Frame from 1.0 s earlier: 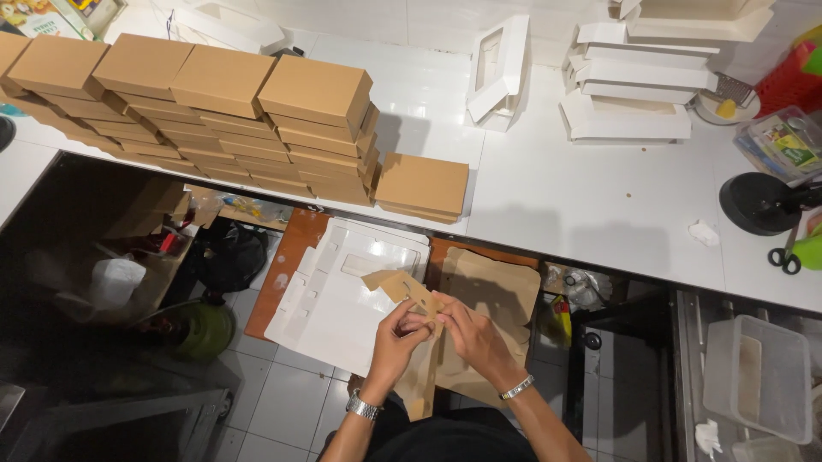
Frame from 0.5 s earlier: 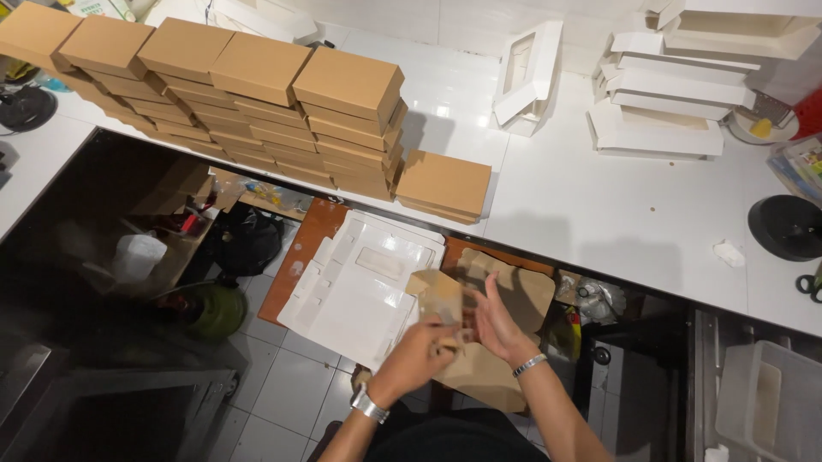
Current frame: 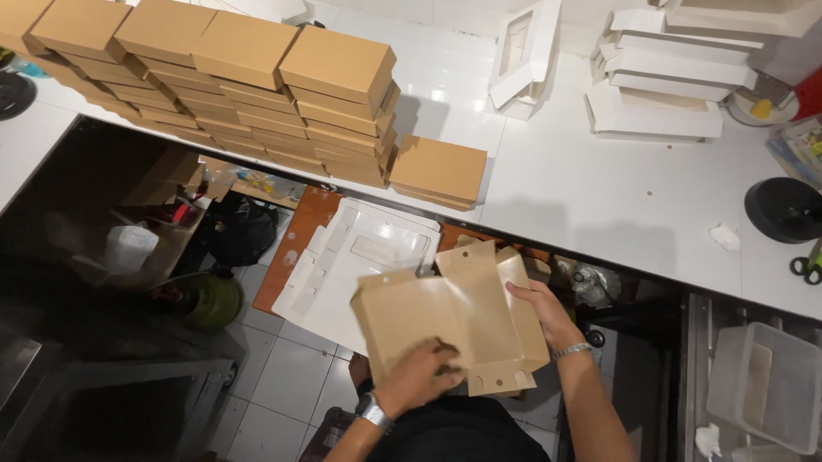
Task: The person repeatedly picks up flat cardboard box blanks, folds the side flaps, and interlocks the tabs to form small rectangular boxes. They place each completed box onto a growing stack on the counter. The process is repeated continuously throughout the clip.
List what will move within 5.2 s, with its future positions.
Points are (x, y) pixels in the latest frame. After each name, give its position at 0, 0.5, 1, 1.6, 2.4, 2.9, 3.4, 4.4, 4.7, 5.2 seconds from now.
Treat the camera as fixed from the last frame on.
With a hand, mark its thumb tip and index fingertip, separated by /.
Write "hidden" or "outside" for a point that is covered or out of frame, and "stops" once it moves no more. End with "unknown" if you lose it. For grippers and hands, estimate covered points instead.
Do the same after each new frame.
brown cardboard box: (452, 323) (483, 332) (469, 298) (439, 324) (486, 311) stops
brown cardboard box: (439, 168) (439, 168) (439, 168) (439, 168) (439, 168) (439, 168) (434, 163) (335, 277) (319, 261) (296, 275)
left hand: (457, 375)/(460, 370) (418, 336)/(404, 325) (388, 276)/(397, 277) (407, 309)/(403, 298) (435, 297)/(438, 285) (426, 364)/(434, 358) (375, 352)/(376, 341) (286, 283)/(288, 236) (266, 280)/(282, 237) (271, 220)/(279, 213)
right hand: (505, 284)/(500, 283) (538, 310)/(529, 311) (526, 331)/(522, 322) (492, 322)/(500, 312) (529, 334)/(533, 328) (490, 354)/(499, 350) (428, 198)/(438, 137) (380, 261)/(375, 263) (369, 268)/(383, 244) (360, 242)/(352, 221)

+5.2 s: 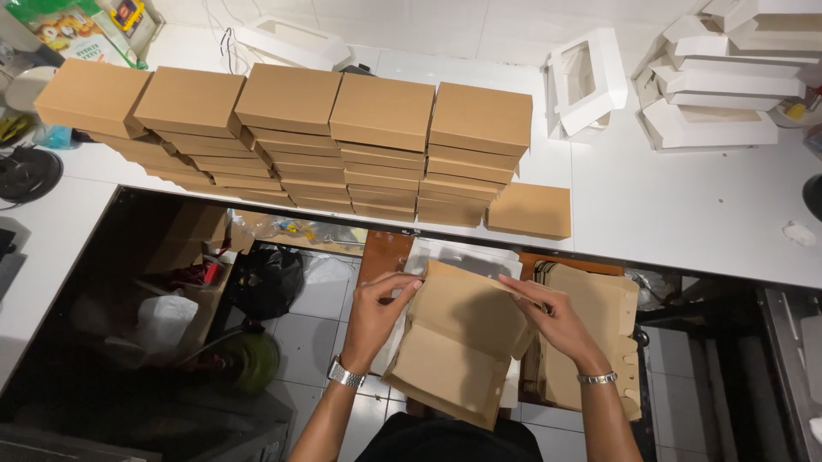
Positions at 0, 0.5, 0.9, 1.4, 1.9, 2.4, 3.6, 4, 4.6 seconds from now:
brown cardboard box: (459, 340) (465, 343) (442, 318) (432, 325) (427, 332) (460, 352) (499, 299) (488, 340) (497, 344)
left hand: (419, 285)/(423, 276) (407, 289)/(409, 286) (424, 303)/(423, 303) (412, 310)/(412, 307) (358, 282)/(359, 276) (408, 304)/(405, 310) (483, 304)/(498, 301) (545, 320)/(534, 307) (562, 331)/(553, 324)
right hand: (515, 295)/(499, 273) (505, 296)/(508, 270) (435, 305)/(434, 302) (445, 304)/(443, 307) (500, 295)/(501, 279) (516, 303)/(512, 297) (536, 309)/(551, 281) (565, 326)/(558, 314) (597, 330)/(597, 333)

